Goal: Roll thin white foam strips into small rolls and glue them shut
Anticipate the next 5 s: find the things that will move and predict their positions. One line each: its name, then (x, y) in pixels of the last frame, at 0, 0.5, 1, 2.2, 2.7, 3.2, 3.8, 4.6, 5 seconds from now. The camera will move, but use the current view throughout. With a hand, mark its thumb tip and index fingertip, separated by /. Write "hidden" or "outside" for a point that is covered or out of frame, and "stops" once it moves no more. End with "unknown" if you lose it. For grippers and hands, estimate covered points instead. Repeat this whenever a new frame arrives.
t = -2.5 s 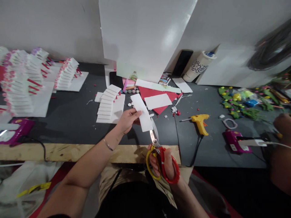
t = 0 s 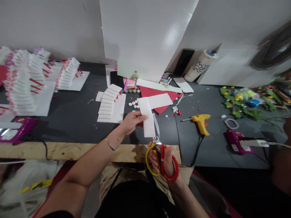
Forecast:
scissors with red and yellow handles: (159, 147) (159, 146) (159, 146) (161, 142) (162, 142) (164, 140) (187, 116) (184, 116) (184, 116)
white foam rectangle: (147, 117) (149, 120) (149, 120) (151, 126) (152, 127) (152, 127) (145, 120) (144, 115) (159, 105)
left hand: (149, 117)/(150, 116) (150, 121)/(152, 120) (151, 121)/(152, 120) (153, 127)/(153, 129) (154, 129)/(154, 131) (154, 130)/(153, 131) (148, 117)/(146, 117) (143, 114)/(141, 110) (142, 113)/(142, 115)
right hand: (171, 147)/(148, 147) (170, 145)/(151, 155) (170, 145)/(150, 147) (171, 145)/(162, 127) (171, 144)/(165, 126) (170, 140)/(164, 126) (181, 119)/(193, 109) (155, 112)/(154, 110) (166, 103)/(169, 97)

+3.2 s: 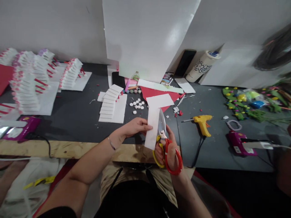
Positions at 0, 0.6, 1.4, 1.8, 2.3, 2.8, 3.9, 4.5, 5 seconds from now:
scissors with red and yellow handles: (165, 140) (188, 117) (185, 116) stops
white foam rectangle: (153, 127) (146, 120) (144, 115) (159, 105) stops
thin white foam strip: hidden hidden (136, 116) (139, 115) (144, 117) (143, 134) stops
left hand: (154, 130)/(154, 131) (149, 117)/(146, 117) (144, 115)/(142, 110) (143, 113)/(143, 115) (137, 119)/(139, 118) (130, 137)/(131, 138) (127, 136)/(125, 139) (127, 137)/(130, 139) (130, 135)/(129, 137)
right hand: (170, 140)/(165, 126) (182, 119)/(194, 109) (156, 112)/(155, 110) (167, 103)/(170, 97) (151, 116)/(149, 119) (155, 136)/(151, 136) (156, 134)/(158, 136) (156, 138)/(153, 137) (157, 138)/(153, 137)

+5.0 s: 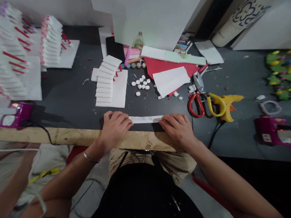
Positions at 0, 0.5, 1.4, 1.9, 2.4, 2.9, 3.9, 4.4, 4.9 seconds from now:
left hand: (132, 122)/(130, 123) (132, 120)/(130, 123) (131, 123)/(133, 123) (133, 121)/(132, 122) (133, 117)/(130, 120) (133, 117)/(132, 119) (133, 119)/(133, 122) (132, 121)/(133, 122) (131, 120)/(143, 121)
right hand: (164, 124)/(158, 123) (162, 119)/(163, 122) (164, 122)/(160, 123) (162, 121)/(160, 121) (161, 117)/(160, 120) (161, 117)/(160, 117) (162, 119)/(159, 121) (164, 121)/(158, 122) (162, 119)/(153, 119)

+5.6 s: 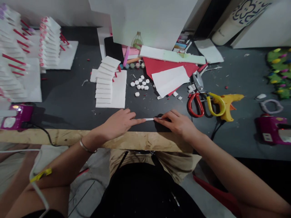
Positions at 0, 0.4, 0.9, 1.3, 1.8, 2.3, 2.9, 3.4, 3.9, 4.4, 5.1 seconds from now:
thin white foam strip: (149, 119) (148, 119) (147, 119) (150, 120) (153, 111) (146, 101) (157, 89) (163, 84) (156, 87) (159, 93) (163, 87)
left hand: (131, 121)/(145, 121) (140, 126)/(144, 121) (134, 126)/(139, 124) (141, 122)/(140, 122) (146, 114)/(145, 115) (153, 97)/(150, 101) (151, 93)/(153, 100) (151, 90)/(151, 98) (152, 91)/(150, 99) (152, 95)/(153, 93) (149, 98)/(147, 100)
right hand: (165, 122)/(154, 119) (162, 124)/(155, 120) (163, 124)/(156, 120) (158, 119)/(158, 120) (162, 110)/(160, 112) (164, 87)/(165, 83) (161, 85)/(156, 90) (155, 87)/(152, 94) (160, 84)/(156, 88) (162, 86)/(160, 93) (153, 92)/(152, 97)

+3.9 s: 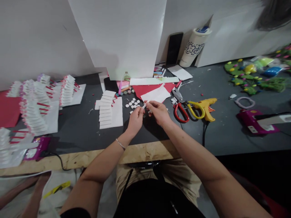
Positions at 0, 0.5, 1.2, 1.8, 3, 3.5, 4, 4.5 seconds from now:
thin white foam strip: (145, 105) (147, 109) (150, 104) (153, 107) (154, 105) (155, 111) (155, 108) (155, 108)
left hand: (143, 109)/(143, 115) (143, 112)/(144, 110) (142, 114)/(141, 116) (141, 113)/(140, 115) (141, 110)/(141, 111) (139, 110)/(138, 112) (140, 110)/(141, 111) (142, 110)/(141, 111)
right hand: (146, 103)/(145, 106) (147, 105)/(149, 109) (143, 110)/(144, 113) (143, 111)/(142, 112) stops

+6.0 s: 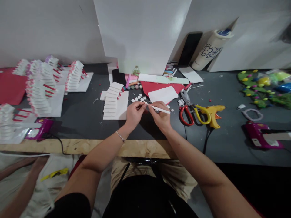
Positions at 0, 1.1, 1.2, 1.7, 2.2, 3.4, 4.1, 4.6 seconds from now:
thin white foam strip: (158, 108) (157, 108) (156, 108) (157, 107) (157, 108) (151, 105) stops

